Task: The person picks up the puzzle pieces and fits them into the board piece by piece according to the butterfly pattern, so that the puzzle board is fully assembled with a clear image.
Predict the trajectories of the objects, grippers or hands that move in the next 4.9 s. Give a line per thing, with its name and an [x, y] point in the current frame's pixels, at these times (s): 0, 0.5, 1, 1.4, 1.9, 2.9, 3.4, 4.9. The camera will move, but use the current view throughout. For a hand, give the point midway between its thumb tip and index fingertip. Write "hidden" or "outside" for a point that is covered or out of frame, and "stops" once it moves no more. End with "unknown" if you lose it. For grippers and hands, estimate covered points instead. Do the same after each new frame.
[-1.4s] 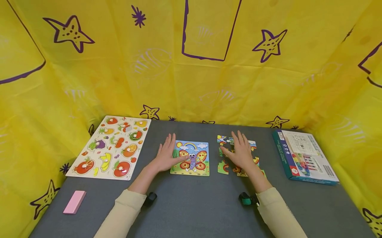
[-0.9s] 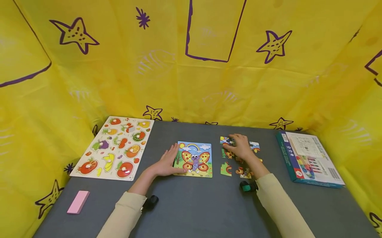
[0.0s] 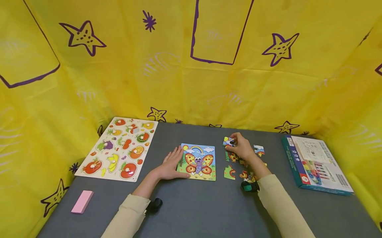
sun corner puzzle piece: [229, 141] [198, 145] [186, 148] stops
rainbow puzzle piece: [240, 145] [240, 145] [240, 145] [240, 145] [240, 145] [240, 145] [241, 145] [197, 150]
right hand: [227, 143] [198, 144] [187, 148] [188, 153] [188, 151] [211, 142] [242, 145] [200, 148]

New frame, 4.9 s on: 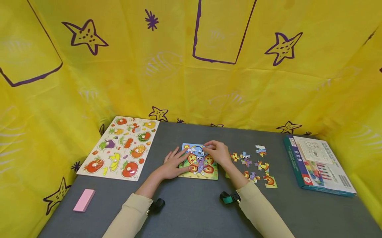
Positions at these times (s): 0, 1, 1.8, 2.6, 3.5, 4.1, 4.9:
cloud corner puzzle piece: [261, 150] [261, 150] [261, 150] [261, 150] [261, 149] [253, 147] [209, 150]
right hand: [202, 148] [199, 149] [198, 149] [199, 149] [262, 149] [255, 146] [211, 148]

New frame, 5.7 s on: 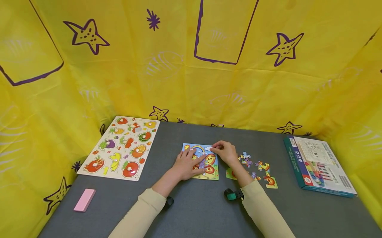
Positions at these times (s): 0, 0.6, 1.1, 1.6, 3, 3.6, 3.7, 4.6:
left hand: [204, 163] [204, 164] [203, 163] [203, 163] [203, 161] [198, 155] stops
right hand: [210, 149] [210, 149] [210, 151] [210, 153] [236, 160] stops

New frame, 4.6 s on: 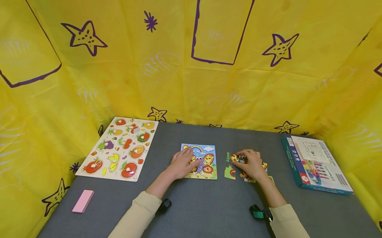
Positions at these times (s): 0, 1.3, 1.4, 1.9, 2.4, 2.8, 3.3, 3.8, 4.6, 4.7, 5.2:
green-edged wing puzzle piece: [232, 157] [212, 156] [204, 158] [188, 158] [186, 158] [186, 158] [187, 157] stops
left hand: [194, 157] [180, 162] [179, 164] [181, 164] [181, 166] [181, 166] [182, 166] [185, 166] [188, 166] stops
right hand: [234, 160] [216, 154] [206, 156] [190, 157] [190, 158] [189, 157] [188, 162] [189, 161] [239, 156] [244, 158] [244, 157]

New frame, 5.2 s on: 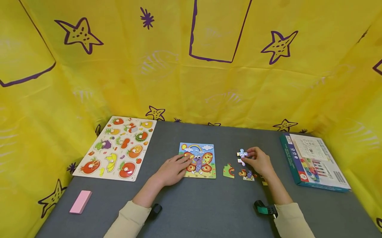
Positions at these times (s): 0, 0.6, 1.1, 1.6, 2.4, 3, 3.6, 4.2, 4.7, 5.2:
butterfly face puzzle piece: [242, 156] [202, 159] [198, 159] stops
right hand: [243, 156] [207, 154] [199, 155] [199, 156] [198, 156] [197, 156] [196, 156] [195, 155] [195, 160] [217, 155]

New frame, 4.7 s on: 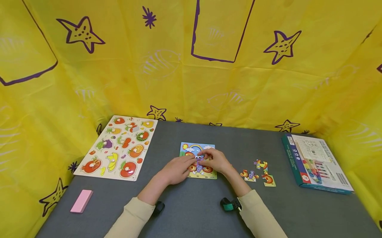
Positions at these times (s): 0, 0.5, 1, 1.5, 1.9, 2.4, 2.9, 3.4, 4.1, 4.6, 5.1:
yellow and purple wing puzzle piece: [261, 165] [261, 165] [261, 165] [254, 158] [216, 159] [209, 159] stops
right hand: [196, 160] [218, 155] [264, 166] [258, 157] [221, 155] [211, 157] [210, 157] [210, 158] [209, 162] [226, 164] [231, 174]

